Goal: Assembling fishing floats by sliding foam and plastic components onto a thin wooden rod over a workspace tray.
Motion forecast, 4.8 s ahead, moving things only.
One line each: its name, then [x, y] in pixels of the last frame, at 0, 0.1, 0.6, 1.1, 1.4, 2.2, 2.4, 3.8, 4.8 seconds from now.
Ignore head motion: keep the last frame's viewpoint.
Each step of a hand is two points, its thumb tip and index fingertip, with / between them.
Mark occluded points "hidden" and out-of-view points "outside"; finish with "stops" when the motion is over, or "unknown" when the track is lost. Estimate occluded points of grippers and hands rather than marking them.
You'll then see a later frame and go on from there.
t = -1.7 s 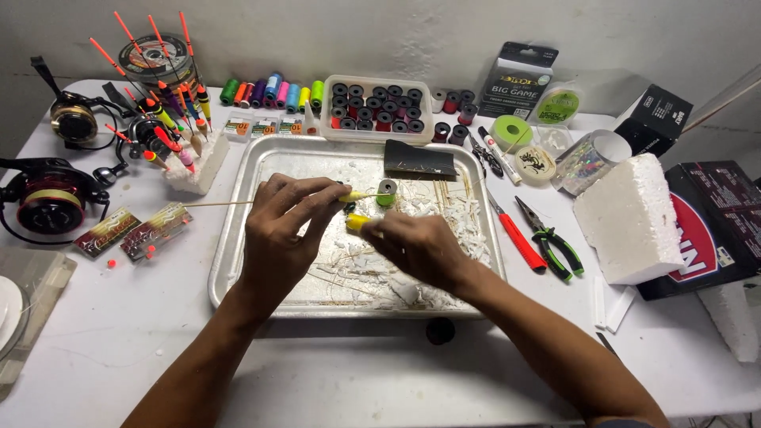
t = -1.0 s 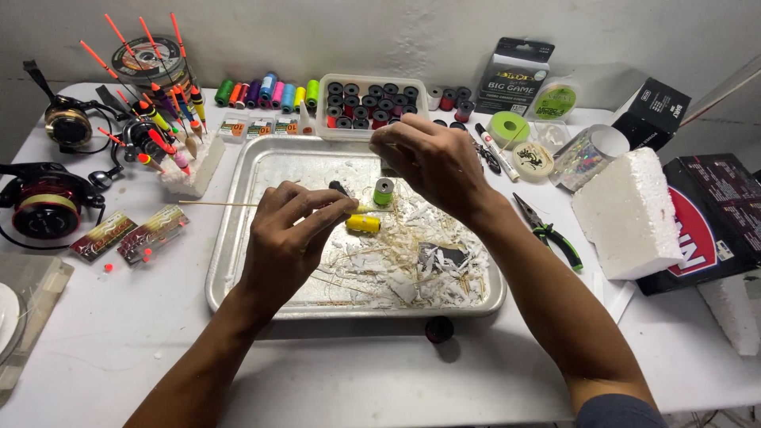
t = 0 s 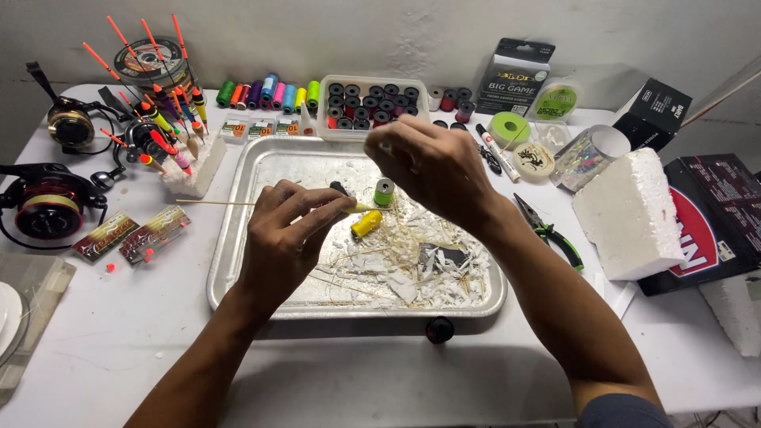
right hand: [375, 146]/[371, 148] [368, 145]/[363, 144] [366, 253]/[360, 249] [373, 158]/[369, 154] [368, 221]/[362, 215] [378, 163]/[373, 160] [370, 214]/[367, 211] [369, 252]/[363, 250] [366, 235]/[358, 229]

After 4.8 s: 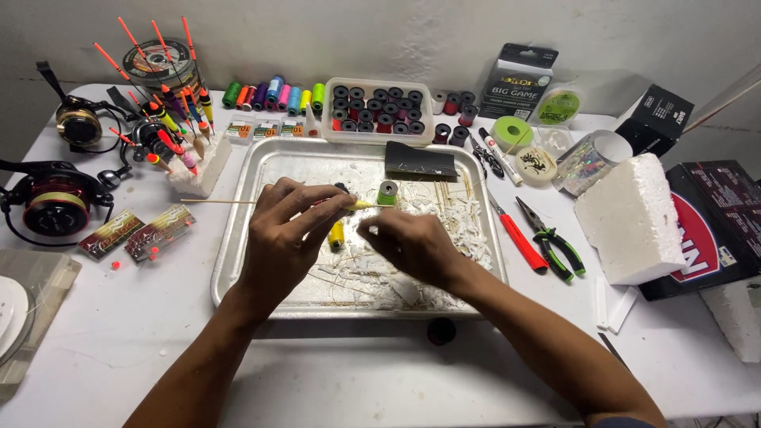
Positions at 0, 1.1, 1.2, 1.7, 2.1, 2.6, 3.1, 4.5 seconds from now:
right hand: [368, 236]/[360, 230] [369, 244]/[360, 238] [367, 250]/[359, 245] [374, 166]/[370, 163] [364, 246]/[359, 244] [369, 167]/[364, 165] [365, 244]/[360, 238] [373, 163]/[367, 160]

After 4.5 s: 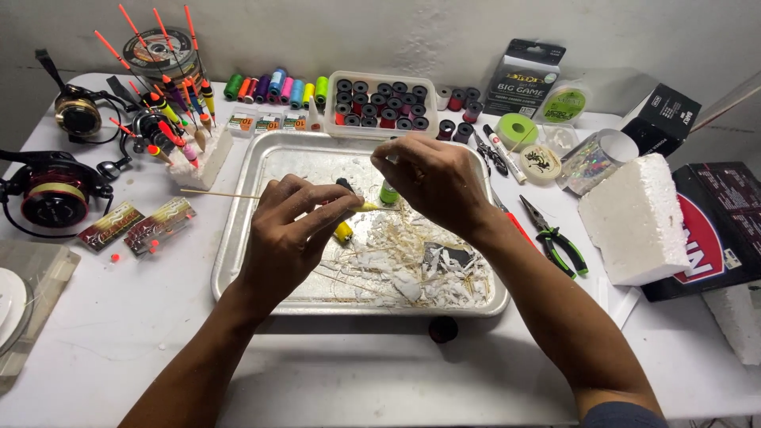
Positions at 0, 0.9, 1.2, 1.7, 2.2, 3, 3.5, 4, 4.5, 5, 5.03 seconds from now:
left hand: [350, 208]/[363, 203] [349, 207]/[362, 202] [343, 202]/[355, 194] [348, 206]/[361, 202] [345, 202]/[355, 195] [346, 203]/[359, 197] [346, 203]/[358, 198] [350, 211]/[363, 204] [337, 200]/[349, 190] [331, 197]/[344, 192] [331, 197]/[344, 192]
right hand: [380, 160]/[375, 156] [378, 160]/[371, 157] [366, 223]/[356, 221] [376, 169]/[366, 166] [363, 242]/[357, 243] [377, 171]/[371, 170] [374, 237]/[368, 231] [379, 161]/[372, 156] [365, 234]/[360, 235] [370, 172]/[361, 170] [369, 166]/[361, 165]

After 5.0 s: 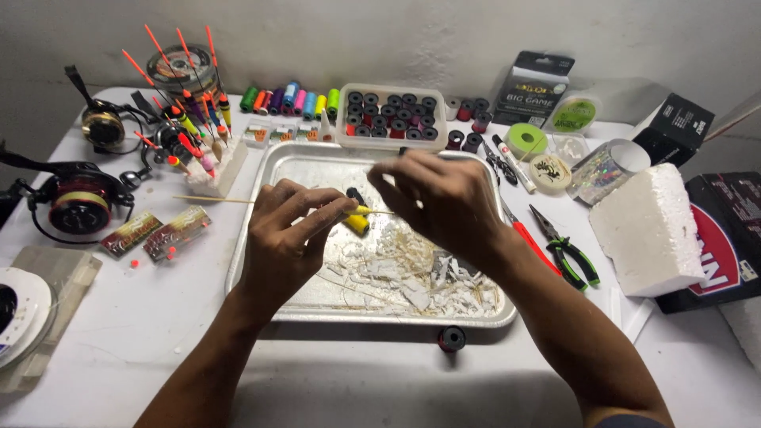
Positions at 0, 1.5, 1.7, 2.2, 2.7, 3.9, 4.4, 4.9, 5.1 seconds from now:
left hand: [343, 208]/[355, 204] [345, 209]/[353, 208] [343, 205]/[349, 205] [350, 216]/[358, 214] [344, 211]/[341, 203] [348, 213]/[360, 215] [354, 218]/[362, 220] stops
right hand: [379, 179]/[372, 178] [376, 221]/[371, 220] [374, 258]/[368, 256] [376, 165]/[369, 161] [367, 254]/[363, 253] [379, 247]/[373, 247] [382, 179]/[376, 176] [370, 264]/[366, 263] [378, 204]/[374, 202]

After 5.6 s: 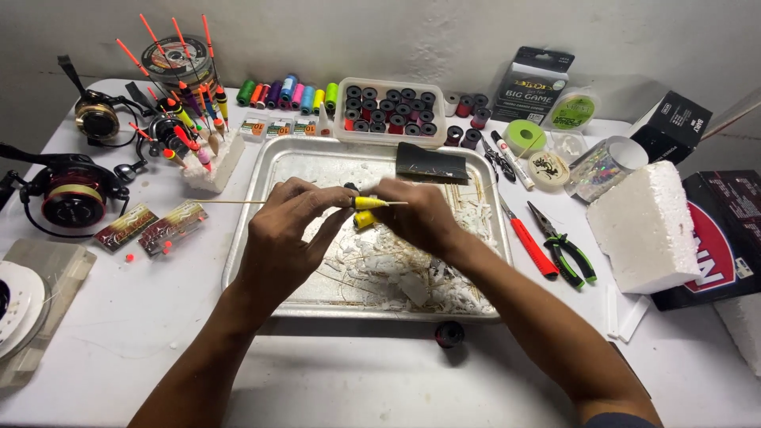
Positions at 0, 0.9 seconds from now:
right hand: [370, 203]/[366, 200] [376, 171]/[370, 170]

